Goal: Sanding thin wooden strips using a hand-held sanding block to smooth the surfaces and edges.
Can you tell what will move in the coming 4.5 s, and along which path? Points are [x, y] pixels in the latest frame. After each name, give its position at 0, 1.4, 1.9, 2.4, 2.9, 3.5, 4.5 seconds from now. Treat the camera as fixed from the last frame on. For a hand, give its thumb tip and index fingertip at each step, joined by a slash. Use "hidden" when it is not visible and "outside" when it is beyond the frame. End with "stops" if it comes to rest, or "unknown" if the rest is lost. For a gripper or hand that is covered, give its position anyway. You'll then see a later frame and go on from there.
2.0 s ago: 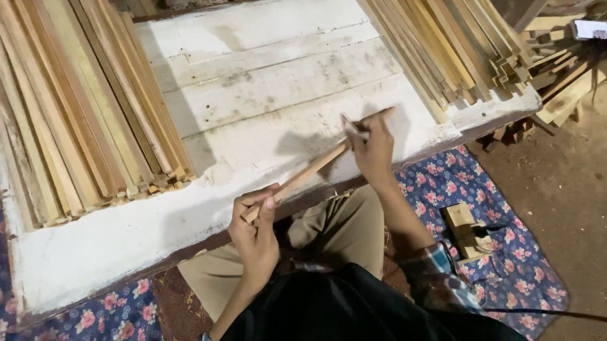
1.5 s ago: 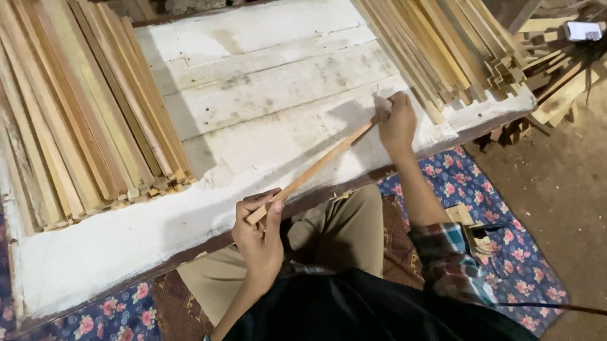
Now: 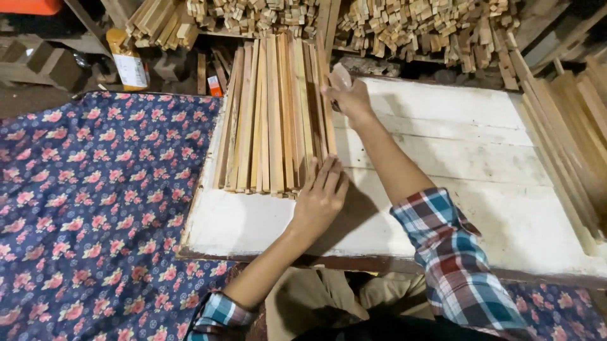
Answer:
hand-held sanding block: [340, 79] [588, 251] [579, 207] [573, 219] [575, 222] [571, 218] [537, 223]
thin pale yellow wooden strip: [556, 178] [557, 168] [545, 198] [476, 224] [472, 226] [472, 222] [481, 236]
left hand: [342, 173]/[342, 172] [542, 257]/[576, 229] [510, 225]/[520, 214] [408, 220]/[411, 217] [405, 228]/[397, 221] [401, 224]/[402, 213] [428, 251]/[421, 236]
right hand: [326, 89]/[340, 85] [567, 246]/[591, 247] [575, 197]/[565, 198] [556, 217]/[573, 224] [562, 219]/[582, 217] [556, 217]/[575, 223] [521, 217]/[539, 220]

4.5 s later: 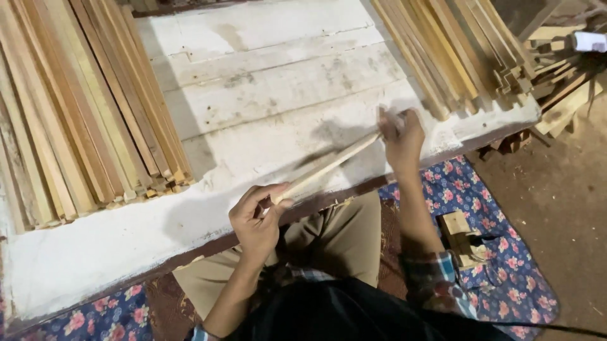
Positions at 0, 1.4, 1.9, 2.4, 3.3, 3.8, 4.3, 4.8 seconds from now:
hand-held sanding block: [391, 121] [384, 127] [398, 114] [382, 131] [407, 105] [403, 105] [378, 129] [376, 133]
thin pale yellow wooden strip: [337, 161] [337, 160] [343, 159] [347, 160] [349, 160] [346, 161] stops
left hand: [294, 198]/[283, 186] [295, 194]/[294, 187] [308, 201]/[307, 186] [314, 204]/[302, 192] [313, 203]/[301, 191] [315, 205]/[300, 195] [304, 199]/[287, 205] [310, 202]/[291, 193]
right hand: [377, 121]/[392, 118] [373, 126]/[384, 125] [384, 111]/[398, 116] [371, 128]/[383, 125] [399, 102]/[402, 106] [393, 105]/[406, 110] [368, 122]/[381, 119] [358, 132]/[375, 127]

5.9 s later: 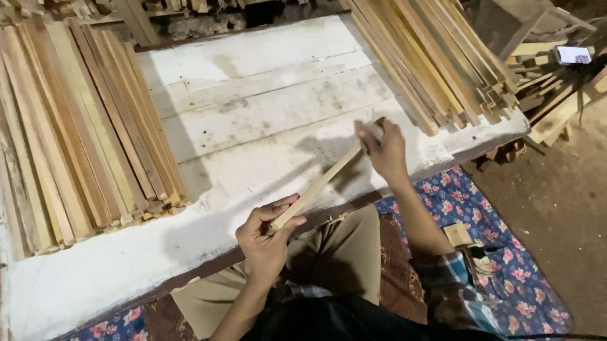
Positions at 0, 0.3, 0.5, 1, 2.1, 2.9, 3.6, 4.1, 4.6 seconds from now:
hand-held sanding block: [371, 132] [360, 143] [367, 128] [403, 90] [411, 112] [398, 119] [354, 159] [396, 127] [396, 123]
thin pale yellow wooden strip: [329, 174] [331, 176] [330, 172] [322, 163] [346, 172] [345, 173] [330, 186] [333, 185] [337, 188]
left hand: [304, 216]/[286, 208] [306, 219]/[288, 214] [303, 220]/[285, 217] [266, 203]/[252, 209] [312, 223]/[307, 207] [299, 224]/[301, 209] [290, 220]/[288, 223] [292, 227]/[292, 216] [296, 227]/[296, 216]
right hand: [358, 132]/[372, 127] [347, 143]/[359, 141] [358, 131]/[366, 130] [381, 93]/[397, 87] [392, 113]/[407, 105] [392, 121]/[402, 120] [348, 164]/[356, 155] [390, 131]/[400, 133] [387, 128]/[400, 132]

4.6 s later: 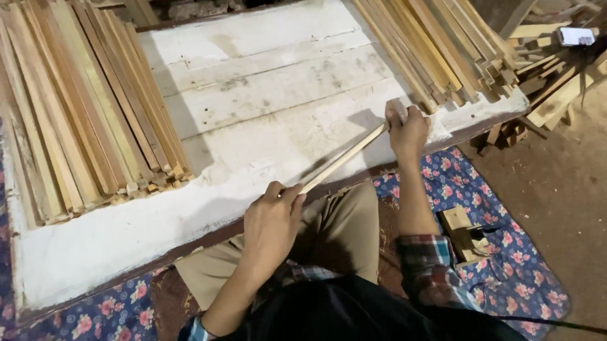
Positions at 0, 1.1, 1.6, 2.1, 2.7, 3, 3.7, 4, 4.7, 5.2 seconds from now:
hand-held sanding block: [396, 111] [353, 153] [378, 142] [388, 134] [289, 107] [163, 81] [204, 85] [431, 104] [436, 99] [437, 108]
thin pale yellow wooden strip: [340, 162] [330, 174] [335, 176] [341, 173] [282, 91] [162, 85] [139, 101] [139, 101] hidden hidden
left hand: [300, 200]/[300, 191] [292, 204]/[292, 196] [295, 199]/[302, 195] [292, 199]/[299, 196] [267, 199]/[255, 171] [187, 185]/[182, 162] [252, 174]/[222, 141] [378, 203]/[384, 170] [429, 88]/[406, 81] [424, 89]/[412, 92]
right hand: [388, 115]/[401, 119] [343, 155]/[353, 148] [367, 144]/[377, 142] [370, 139]/[384, 138] [275, 118]/[272, 110] [152, 100]/[162, 101] [187, 113]/[189, 71] [411, 108]/[426, 96] [431, 105]/[443, 98] [423, 113]/[437, 105]

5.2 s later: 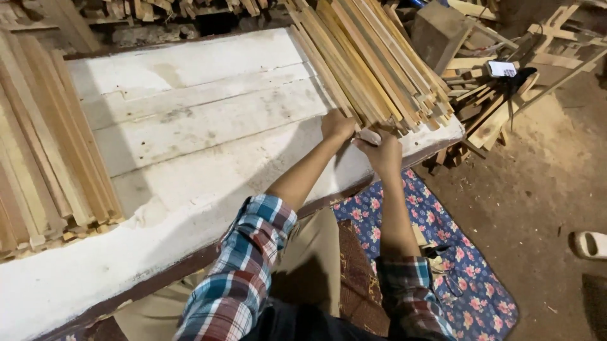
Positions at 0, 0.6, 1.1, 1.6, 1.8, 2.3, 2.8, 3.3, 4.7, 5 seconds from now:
hand-held sanding block: [368, 137] [371, 146] [336, 145] [318, 154] [286, 171] [336, 150] [327, 158] [324, 149] [304, 164] [312, 160]
thin pinkish wooden strip: [317, 76] [268, 188] [248, 200] [241, 201] [241, 203] [242, 202] [240, 203] [239, 202] [235, 206] [239, 207]
left hand: [357, 118]/[347, 120] [201, 245]/[216, 231] [190, 234]/[189, 221] [189, 229]/[187, 223] [186, 228]/[187, 224] [180, 234]/[184, 227] [190, 232]/[183, 224] [190, 234]/[183, 230] [185, 242]/[175, 231] [190, 242]/[178, 231]
right hand: [355, 142]/[368, 134] [359, 144]/[364, 143] [332, 148]/[340, 145] [315, 159]/[322, 153] [281, 183]/[289, 175] [331, 153]/[339, 151] [317, 159]/[326, 160] [318, 151]/[327, 156] [301, 166]/[305, 165] [306, 161]/[312, 162]

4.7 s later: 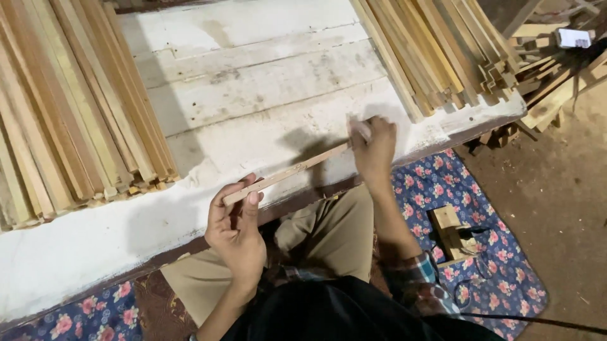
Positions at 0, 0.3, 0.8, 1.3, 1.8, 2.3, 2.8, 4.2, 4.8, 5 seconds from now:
hand-held sanding block: [359, 130] [370, 126] [381, 124] [368, 130] [330, 150] [478, 115] [430, 105] [411, 104] [412, 115] [384, 136]
thin pinkish wooden strip: [303, 166] [307, 167] [308, 171] [310, 175] [312, 157] [481, 101] [346, 161] [344, 160] [346, 167] [342, 173]
left hand: [255, 196]/[244, 184] [259, 197]/[246, 185] [258, 199]/[246, 194] [262, 207]/[251, 206] [265, 179]/[244, 149] [335, 179]/[337, 154] [291, 200]/[291, 193] [298, 207]/[292, 196] [298, 212]/[292, 202] [298, 214]/[294, 198]
right hand: [356, 132]/[361, 132] [363, 127]/[370, 128] [369, 124]/[382, 128] [356, 130]/[366, 129] [315, 146]/[326, 144] [484, 103]/[491, 100] [419, 103]/[431, 108] [404, 104]/[414, 103] [404, 112]/[415, 115] [377, 134]/[386, 135]

